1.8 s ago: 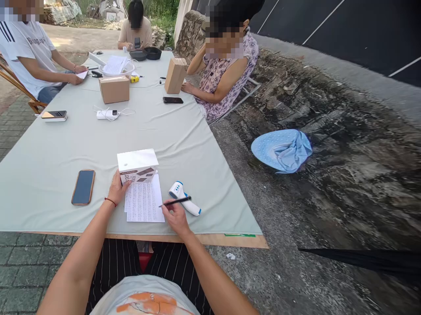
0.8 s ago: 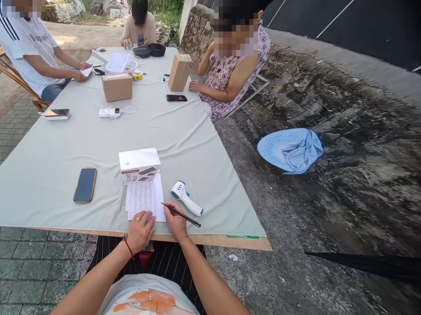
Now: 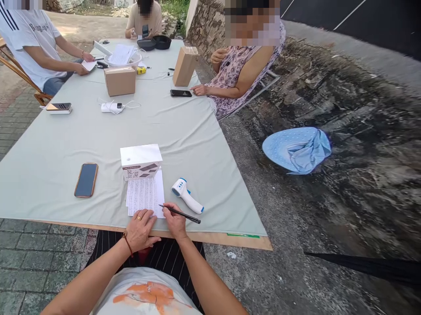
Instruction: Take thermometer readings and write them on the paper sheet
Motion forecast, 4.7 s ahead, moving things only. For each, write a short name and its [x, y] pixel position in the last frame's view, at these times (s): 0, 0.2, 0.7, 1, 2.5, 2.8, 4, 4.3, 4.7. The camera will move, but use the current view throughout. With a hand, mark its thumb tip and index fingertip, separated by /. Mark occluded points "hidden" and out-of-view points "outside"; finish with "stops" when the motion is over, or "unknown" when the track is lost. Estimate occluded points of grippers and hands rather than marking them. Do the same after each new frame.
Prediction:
black pen: [180, 214] [181, 220] [179, 225] [180, 224] [173, 226] stops
right hand: [164, 208]/[163, 207] [164, 213]/[163, 212] [163, 216]/[161, 216] [164, 216]/[163, 216] [159, 218]/[158, 222] stops

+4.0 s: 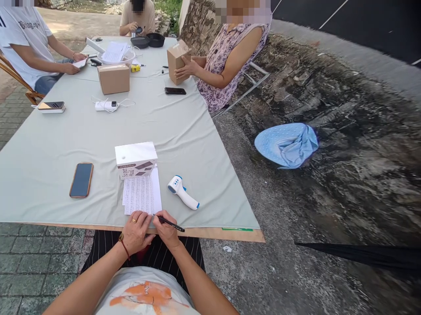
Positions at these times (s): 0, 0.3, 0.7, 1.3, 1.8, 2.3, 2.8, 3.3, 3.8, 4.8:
black pen: [170, 223] [170, 223] [169, 224] [174, 224] [171, 223] [172, 223] [173, 223] [173, 223] [168, 216] [145, 188]
right hand: [157, 216]/[155, 219] [157, 216]/[155, 219] [156, 216]/[155, 221] [160, 216]/[159, 219] [158, 217]/[157, 219] [159, 217]/[157, 220] [159, 216]/[158, 219] [160, 216]/[159, 220] [163, 204]/[158, 200] unknown

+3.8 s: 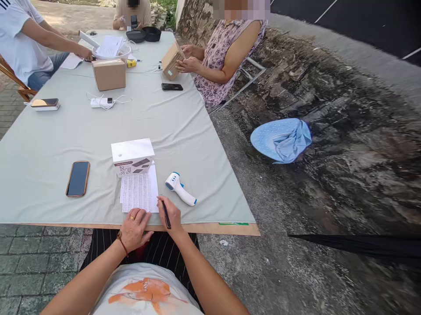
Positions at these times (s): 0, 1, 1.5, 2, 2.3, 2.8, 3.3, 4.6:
black pen: [165, 213] [143, 185] stops
white and blue infrared thermometer: [180, 189] [180, 189] [180, 189] [175, 186] [168, 175] [144, 165] stops

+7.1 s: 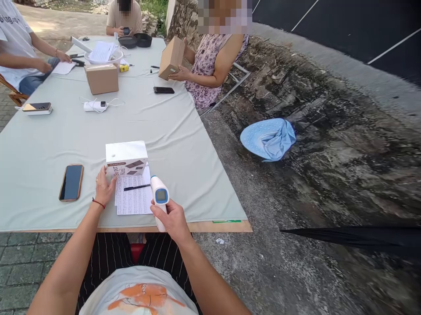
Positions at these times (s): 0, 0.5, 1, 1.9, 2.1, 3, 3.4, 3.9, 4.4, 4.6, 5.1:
black pen: [137, 187] [137, 187] [137, 187] [142, 188] [155, 182] [173, 214] [169, 224] stops
white and blue infrared thermometer: [160, 199] [169, 184] [176, 181] [180, 186] stops
right hand: [150, 205]/[151, 206] [165, 191]/[168, 183] [175, 186]/[177, 178] [152, 192]/[150, 193] [157, 193]/[158, 193] [155, 210]/[157, 210] [153, 218]/[153, 220] stops

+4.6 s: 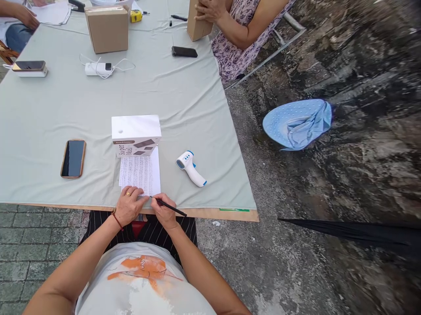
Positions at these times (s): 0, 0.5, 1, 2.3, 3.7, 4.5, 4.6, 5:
white Super Meal box: [136, 136] [136, 136] [136, 136] [136, 136] [132, 136] [138, 146] stops
black pen: [170, 207] [171, 207] [170, 207] [171, 208] [128, 172] stops
white and blue infrared thermometer: [190, 169] [190, 169] [190, 169] [190, 169] [190, 169] [173, 166] [153, 174] [145, 173]
left hand: [142, 199]/[148, 197] [142, 199]/[148, 197] [142, 199]/[148, 197] [142, 199]/[148, 197] [128, 153]/[121, 138] [126, 154]/[126, 148] stops
right hand: [154, 198]/[153, 201] [155, 198]/[154, 201] [155, 198]/[154, 201] [157, 199]/[155, 202] [144, 172]/[140, 171] [164, 171]/[164, 168] [150, 177]/[149, 176] [141, 176]/[141, 180]

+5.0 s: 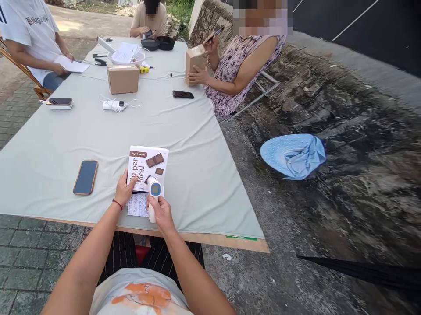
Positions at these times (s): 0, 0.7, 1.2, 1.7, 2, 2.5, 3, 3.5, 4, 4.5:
white Super Meal box: [147, 168] [148, 167] [147, 167] [146, 167] [147, 167] [136, 159] [117, 148] stops
black pen: [140, 192] [140, 192] [140, 192] [140, 192] [140, 192] [140, 192] [154, 184] [171, 218] [170, 216] [179, 202]
white and blue infrared thermometer: [154, 192] [153, 194] [179, 201] [192, 197] [190, 195] [194, 204] stops
handwritten paper sheets: [143, 199] [143, 199] [143, 199] [143, 199] [143, 199] [143, 199] [143, 199] [143, 199] [150, 189] [154, 194]
left hand: [137, 176]/[135, 169] [137, 177]/[135, 169] [138, 177]/[134, 170] [137, 176]/[134, 170] [140, 179]/[134, 171] [131, 173]/[124, 162] [114, 167]/[100, 158] [141, 194]/[137, 182] [139, 179]/[134, 176] [138, 185]/[135, 186]
right hand: [150, 195]/[149, 199] [147, 197]/[147, 198] [171, 204]/[169, 204] [184, 201]/[185, 196] [186, 202]/[192, 194] [153, 193]/[148, 183] [159, 192]/[157, 192] [165, 203]/[162, 200] [165, 204]/[163, 200] [170, 191]/[177, 190]

